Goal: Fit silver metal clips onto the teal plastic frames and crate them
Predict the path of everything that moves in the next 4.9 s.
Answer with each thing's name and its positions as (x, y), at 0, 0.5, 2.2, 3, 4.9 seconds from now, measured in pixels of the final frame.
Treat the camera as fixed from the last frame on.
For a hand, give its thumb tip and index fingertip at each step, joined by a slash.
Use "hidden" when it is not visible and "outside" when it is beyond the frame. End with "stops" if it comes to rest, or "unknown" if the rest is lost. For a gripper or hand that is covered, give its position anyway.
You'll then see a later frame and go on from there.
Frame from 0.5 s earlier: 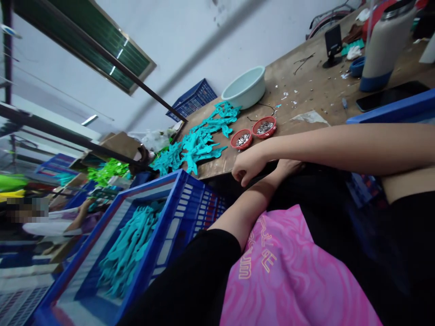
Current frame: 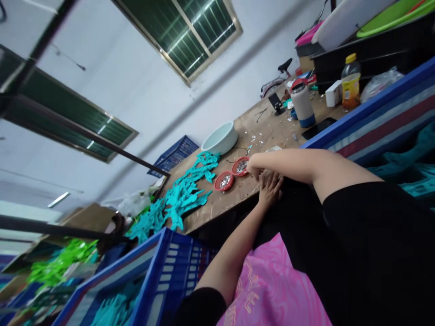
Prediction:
left hand: (278, 191)/(282, 178) (268, 182)/(267, 168) (311, 196)/(320, 172) (317, 232)/(335, 223) unknown
right hand: (241, 176)/(245, 171) (244, 156)/(242, 158) (258, 120)/(265, 114) (268, 102)/(275, 101) (277, 157)/(277, 153)

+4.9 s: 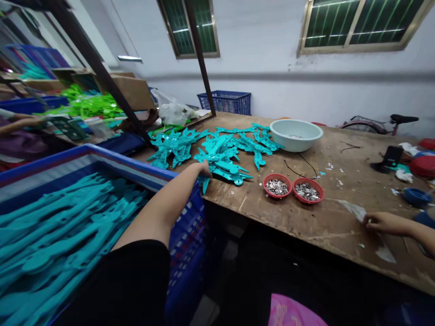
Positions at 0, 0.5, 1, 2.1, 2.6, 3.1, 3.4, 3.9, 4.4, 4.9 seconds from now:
teal plastic frame: hidden hidden (190, 133) (282, 218) (277, 199) (281, 206) (276, 206) (276, 208) stops
silver metal clip: hidden hidden hidden hidden (310, 202) (303, 227) (312, 216) (303, 209) (302, 211) hidden

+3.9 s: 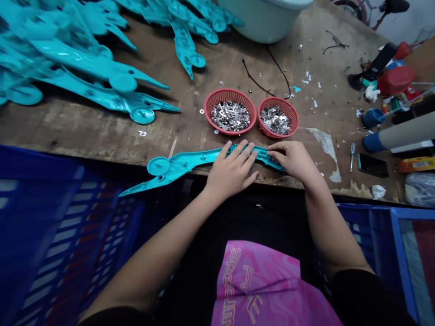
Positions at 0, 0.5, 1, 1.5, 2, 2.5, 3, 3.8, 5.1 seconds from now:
silver metal clip: hidden hidden hidden hidden hidden hidden hidden (227, 102) (257, 152)
left hand: (255, 171)/(260, 152) (257, 171)/(261, 152) (231, 91)/(219, 100) (232, 107)/(227, 109) (231, 109)/(229, 115) (231, 104)/(225, 109) (225, 101)/(223, 106) (225, 105)/(224, 110) (255, 168)/(260, 160)
right hand: (270, 153)/(264, 151) (268, 155)/(264, 155) (295, 153)/(292, 146) (296, 151)/(292, 149) (295, 156)/(291, 155) (299, 158)/(294, 158) (268, 125)/(259, 126) (234, 104)/(227, 99) (266, 150)/(257, 157)

